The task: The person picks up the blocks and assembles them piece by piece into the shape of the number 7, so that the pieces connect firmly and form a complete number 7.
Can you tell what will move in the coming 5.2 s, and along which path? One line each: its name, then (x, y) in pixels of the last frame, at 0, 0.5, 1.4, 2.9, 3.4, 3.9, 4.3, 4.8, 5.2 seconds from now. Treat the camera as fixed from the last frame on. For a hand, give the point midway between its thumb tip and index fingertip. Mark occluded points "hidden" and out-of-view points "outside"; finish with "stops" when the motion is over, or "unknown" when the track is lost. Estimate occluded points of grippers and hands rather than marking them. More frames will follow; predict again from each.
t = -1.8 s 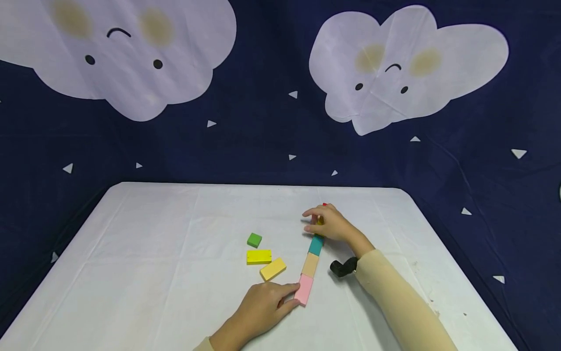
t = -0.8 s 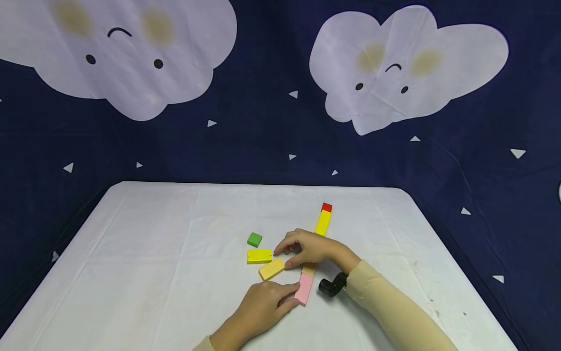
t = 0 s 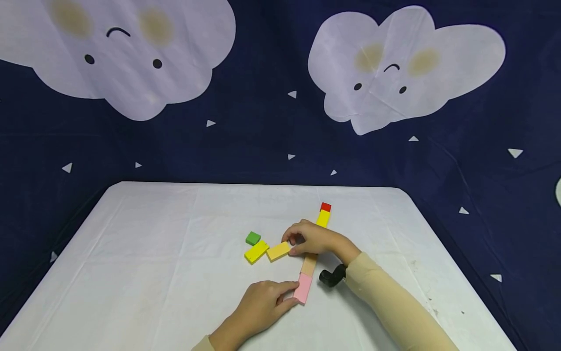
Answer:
pale orange-yellow rectangular block: (279, 251) (283, 238) (300, 210) (311, 205) stops
right hand: (287, 250) (290, 239) (306, 211) (317, 205) (317, 205) (315, 202) (290, 212) (262, 231) (254, 232)

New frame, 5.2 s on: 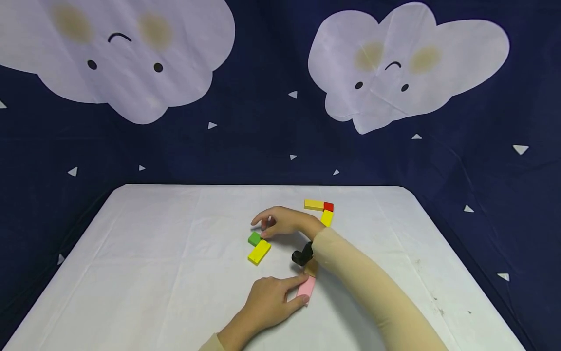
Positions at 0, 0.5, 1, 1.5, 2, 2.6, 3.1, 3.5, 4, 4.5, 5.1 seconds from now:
small green square block: (254, 239) (254, 239) (255, 238) (259, 230) (269, 215) (288, 204) (293, 204) (299, 202) stops
right hand: (257, 233) (257, 235) (256, 237) (261, 231) (270, 216) (290, 205) (296, 205) (301, 203) (295, 204) (265, 237) (261, 250)

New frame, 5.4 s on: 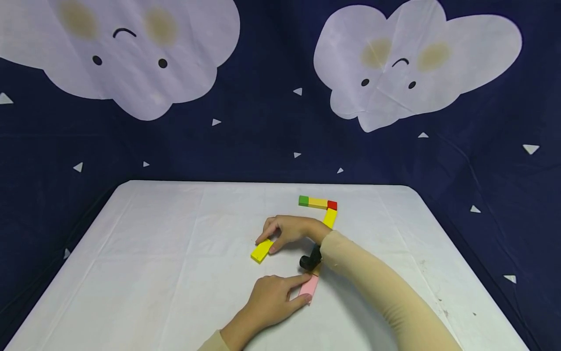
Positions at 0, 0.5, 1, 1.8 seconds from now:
bright yellow rectangular block: (262, 250) (265, 234) (280, 206) (288, 201)
right hand: (263, 250) (267, 235) (282, 207) (291, 201)

